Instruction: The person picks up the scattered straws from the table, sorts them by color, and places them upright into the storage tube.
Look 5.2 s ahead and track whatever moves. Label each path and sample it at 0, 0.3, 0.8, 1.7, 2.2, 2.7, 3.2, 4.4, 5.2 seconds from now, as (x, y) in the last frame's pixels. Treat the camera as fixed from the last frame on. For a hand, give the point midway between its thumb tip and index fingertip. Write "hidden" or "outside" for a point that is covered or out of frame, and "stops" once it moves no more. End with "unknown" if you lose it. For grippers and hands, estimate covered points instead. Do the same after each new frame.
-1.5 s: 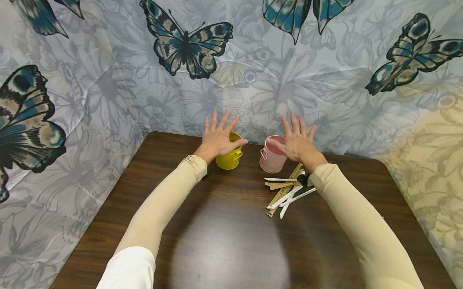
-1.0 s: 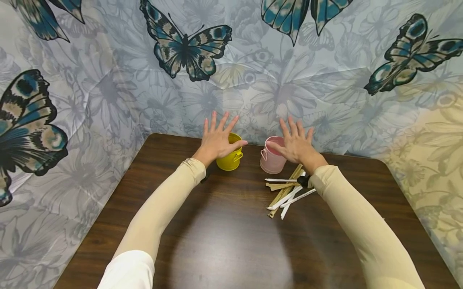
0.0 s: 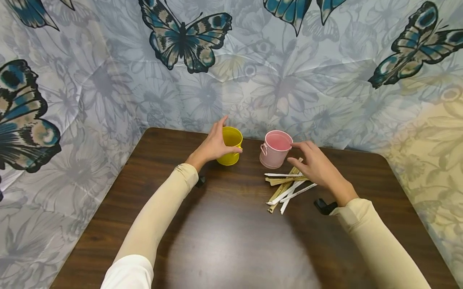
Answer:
white paper-wrapped straw: (298, 193) (298, 193) (298, 193) (297, 187) (273, 161) (237, 127) (222, 119) (219, 141) (219, 141)
right hand: (296, 153) (299, 170) (306, 196) (300, 188) (275, 163) (241, 127) (226, 118) (279, 159) (299, 185)

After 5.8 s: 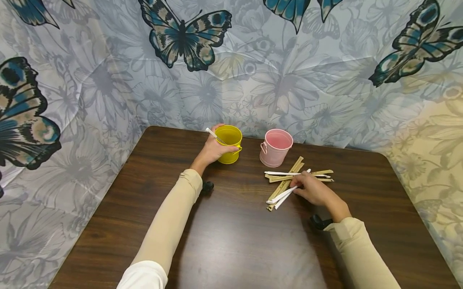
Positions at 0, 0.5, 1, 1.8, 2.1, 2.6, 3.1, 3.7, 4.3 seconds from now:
white paper-wrapped straw with bent tip: (291, 189) (288, 176) (267, 152) (231, 114) (221, 114) (219, 123) (218, 139) stops
right hand: (300, 190) (296, 179) (277, 157) (238, 121) (228, 120) (227, 127) (242, 135) (284, 164) (299, 184)

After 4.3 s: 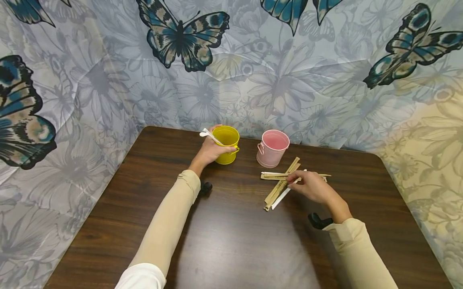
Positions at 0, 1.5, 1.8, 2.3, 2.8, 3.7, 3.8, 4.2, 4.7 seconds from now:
white paper-wrapped straw: (289, 189) (292, 195) (285, 189) (266, 154) (239, 114) (219, 123) (215, 136) stops
right hand: (295, 184) (291, 196) (287, 190) (269, 154) (242, 116) (223, 123) (225, 123) (244, 132) (278, 163)

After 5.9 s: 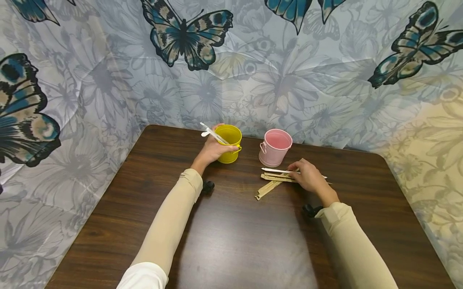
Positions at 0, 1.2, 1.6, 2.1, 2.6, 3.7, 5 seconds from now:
white paper-wrapped straw: (292, 173) (292, 173) (281, 163) (261, 145) (242, 123) (222, 119) (214, 131)
right hand: (295, 172) (292, 174) (285, 163) (265, 146) (246, 123) (228, 119) (281, 172)

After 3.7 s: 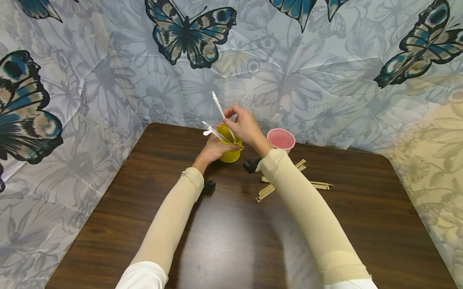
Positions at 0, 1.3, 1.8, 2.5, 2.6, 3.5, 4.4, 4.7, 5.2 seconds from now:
white paper-wrapped straw: (224, 118) (216, 130) stops
brown paper-wrapped straw: (296, 179) (296, 179) (296, 180) (298, 183) (298, 183) (297, 185) (303, 167) (297, 144) (277, 117)
left hand: (240, 134) (232, 141) (237, 155) (277, 144) (280, 141) (290, 138) (289, 141) (289, 140) (293, 142)
right hand: (230, 118) (283, 172) (298, 178) (298, 183) (298, 184) (299, 186) (304, 168) (299, 145) (283, 120)

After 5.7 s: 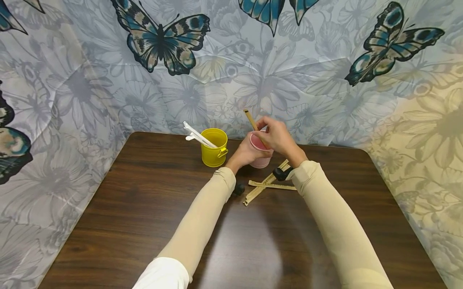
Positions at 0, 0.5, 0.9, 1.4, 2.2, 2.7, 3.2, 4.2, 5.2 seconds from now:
brown paper-wrapped straw: (281, 186) (281, 186) (281, 186) (282, 187) (284, 190) (287, 171) (270, 134) (254, 140) (250, 140)
right hand: (262, 131) (270, 140) (273, 170) (278, 187) (280, 189) (283, 169) (270, 130) (258, 136) (274, 175)

